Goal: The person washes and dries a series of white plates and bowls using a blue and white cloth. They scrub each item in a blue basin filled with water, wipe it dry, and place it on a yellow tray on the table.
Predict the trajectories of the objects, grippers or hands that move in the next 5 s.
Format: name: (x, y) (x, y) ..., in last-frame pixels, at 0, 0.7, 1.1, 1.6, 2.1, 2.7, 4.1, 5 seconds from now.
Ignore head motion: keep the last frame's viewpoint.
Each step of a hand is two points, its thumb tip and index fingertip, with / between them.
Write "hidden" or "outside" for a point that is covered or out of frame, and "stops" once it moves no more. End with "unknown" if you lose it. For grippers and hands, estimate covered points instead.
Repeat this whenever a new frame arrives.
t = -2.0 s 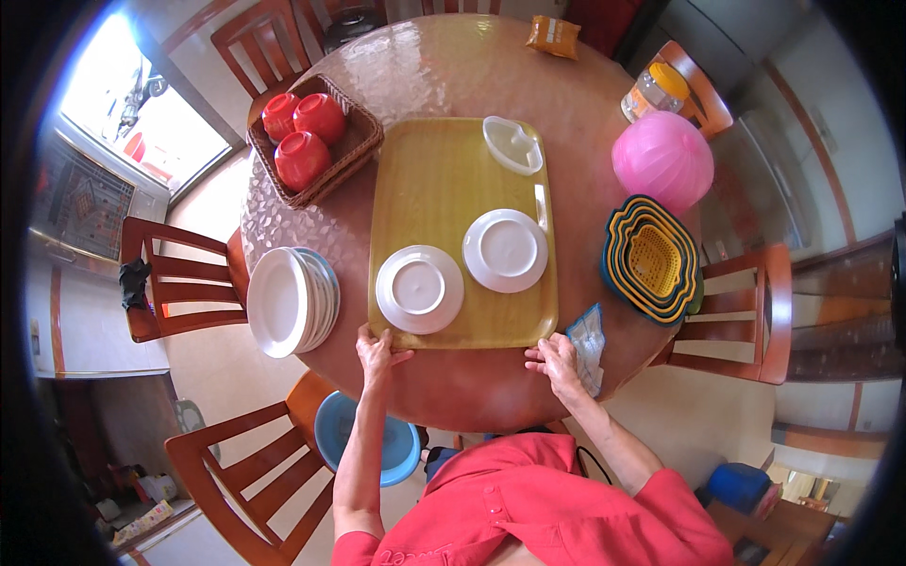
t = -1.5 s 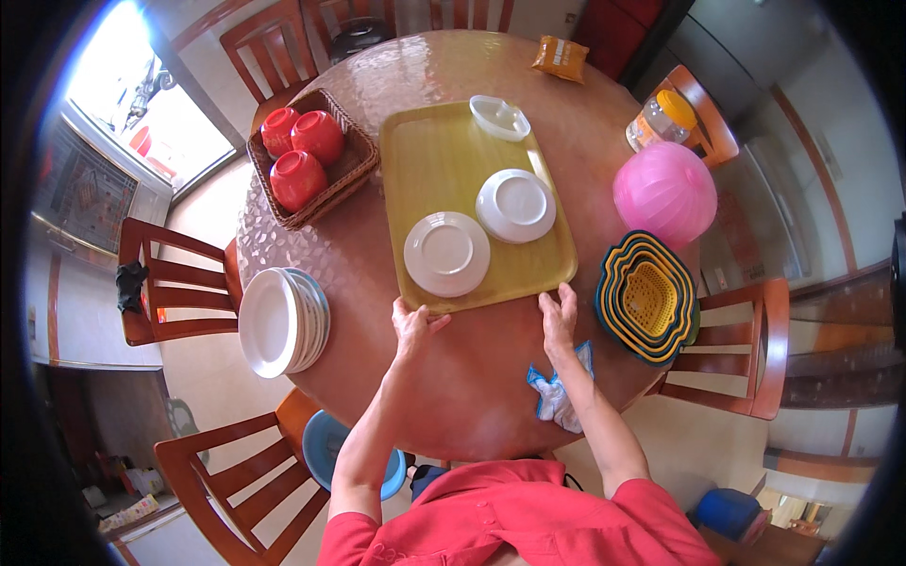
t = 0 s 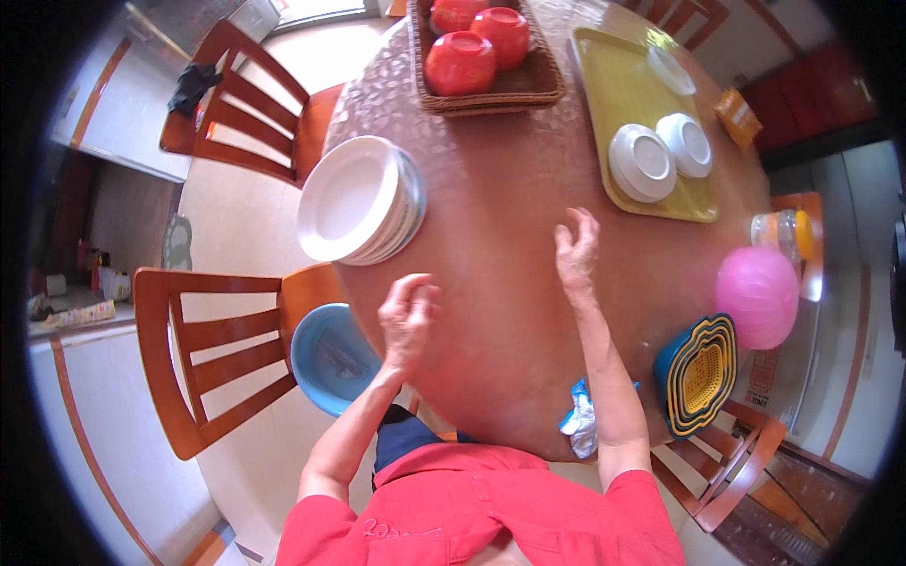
stack of plain white plates: (350, 198) (359, 192) (369, 206) (440, 282) (505, 303) (510, 315) (580, 210) (545, 230)
stack of floral plates: (372, 215) (373, 214) (383, 228) (432, 285) (488, 308) (484, 319) stops
blue-rimmed cartoon plate: (402, 191) (402, 191) (402, 191) (402, 191) (402, 191) (402, 191) (400, 204) (334, 315)
left hand: (427, 285)/(429, 276) (331, 209)/(330, 205) (339, 225)/(334, 218) (409, 304)/(391, 280) (477, 334)/(449, 306) (479, 357)/(454, 317) (368, 269)/(355, 269) (290, 364)/(276, 353)
right hand: (560, 226)/(568, 212) (391, 184)/(420, 169) (405, 193)/(417, 190) (475, 275)/(485, 255) (536, 298)/(544, 280) (541, 309)/(551, 291) (598, 225)/(602, 221) (540, 286)/(558, 262)

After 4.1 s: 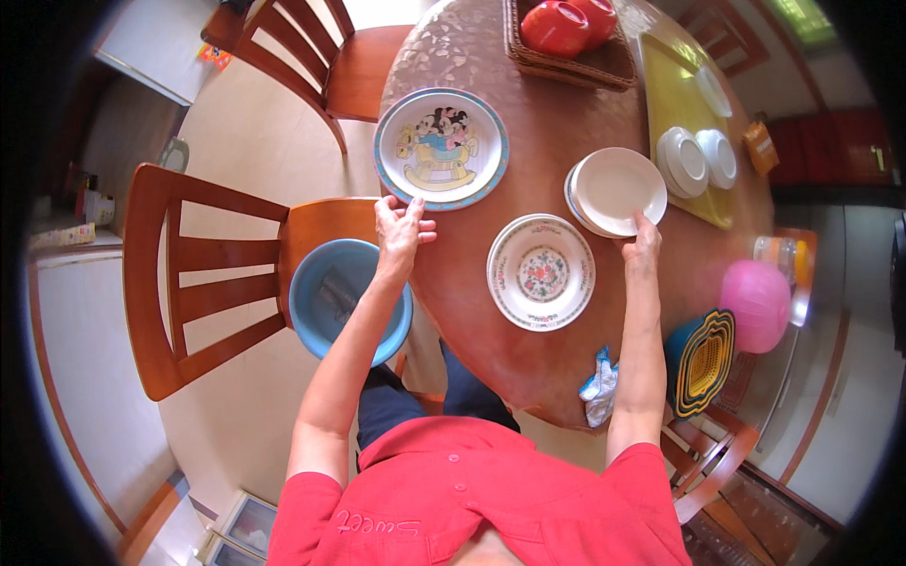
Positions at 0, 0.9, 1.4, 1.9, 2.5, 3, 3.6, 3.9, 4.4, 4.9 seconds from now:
stack of plain white plates: (619, 191) (606, 196) stops
blue-rimmed cartoon plate: (440, 149) (317, 261) (273, 322) (307, 312) (352, 304) (364, 305) stops
gray dishcloth: (340, 294) (340, 294) (340, 294) (364, 299) (368, 297) (351, 289) (344, 309) (370, 280) (346, 313) (379, 289)
left hand: (419, 197)/(398, 198) (303, 292)/(287, 278) (282, 351)/(262, 330) (314, 336)/(298, 314) (322, 311)/(333, 299) (329, 308)/(339, 297) stops
right hand: (637, 207)/(637, 205) (599, 244)/(617, 226) (363, 326)/(353, 315) (378, 306)/(376, 299) (376, 314)/(376, 306) (365, 303)/(349, 293) (358, 317)/(347, 312) (375, 291)/(364, 280) (359, 319)/(342, 314) (381, 305)/(382, 297)

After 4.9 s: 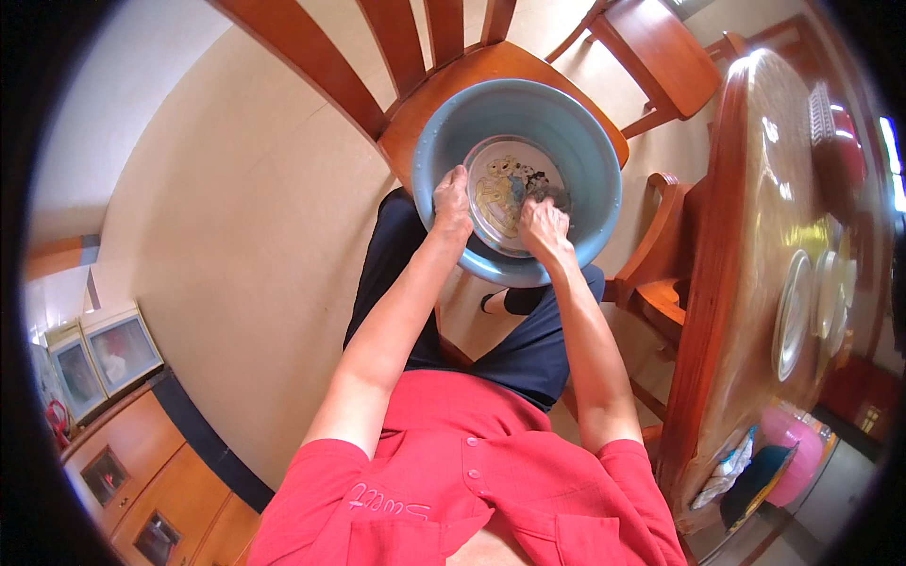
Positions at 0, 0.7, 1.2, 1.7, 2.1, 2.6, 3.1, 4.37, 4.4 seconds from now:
blue-rimmed cartoon plate: (514, 195) (514, 196) (514, 194) (517, 195) (519, 195) (518, 193) (519, 191) (512, 154) (512, 151)
gray dishcloth: (548, 200) (546, 182) (500, 180) (534, 204) (505, 164) (517, 219) (545, 177) (594, 178) (593, 176)
left hand: (458, 165)/(468, 164) (461, 164)/(469, 164) (460, 166)/(469, 165) (463, 165)/(475, 166) (466, 169)/(474, 165) (468, 167)/(475, 163) (478, 181)/(474, 161) (484, 152)/(477, 152) (483, 151)/(476, 151)
right hand: (526, 219)/(528, 213) (533, 205)/(527, 184) (497, 201)/(484, 178) (525, 230)/(520, 222) (497, 192)/(491, 170) (511, 230)/(510, 224) (532, 197)/(528, 174) (592, 180)/(593, 173) (591, 180)/(591, 173)

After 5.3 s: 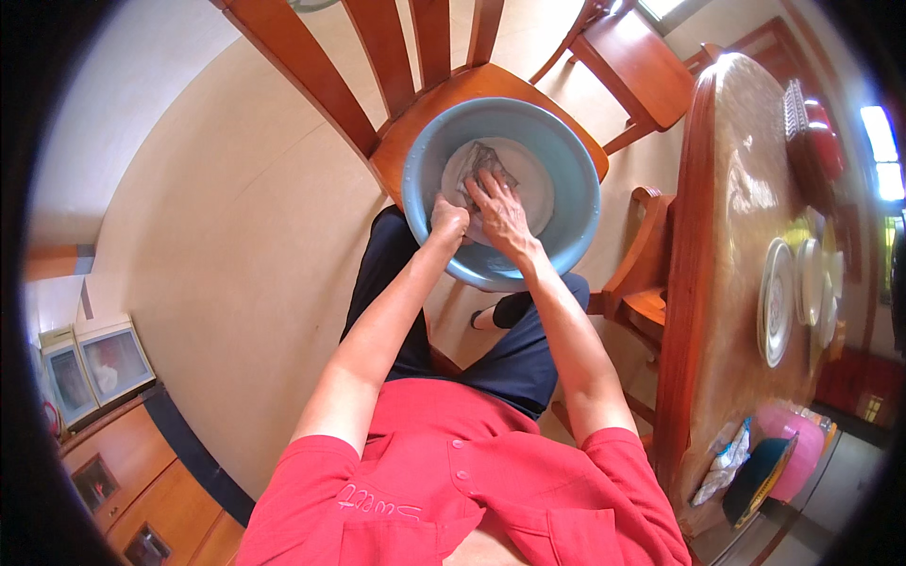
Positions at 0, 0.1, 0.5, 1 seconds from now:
gray dishcloth: (484, 170) (496, 158) (523, 204) (518, 159)
right hand: (487, 208)/(472, 182) (494, 193)/(482, 166) (517, 239)/(509, 213) (513, 190)/(508, 163)

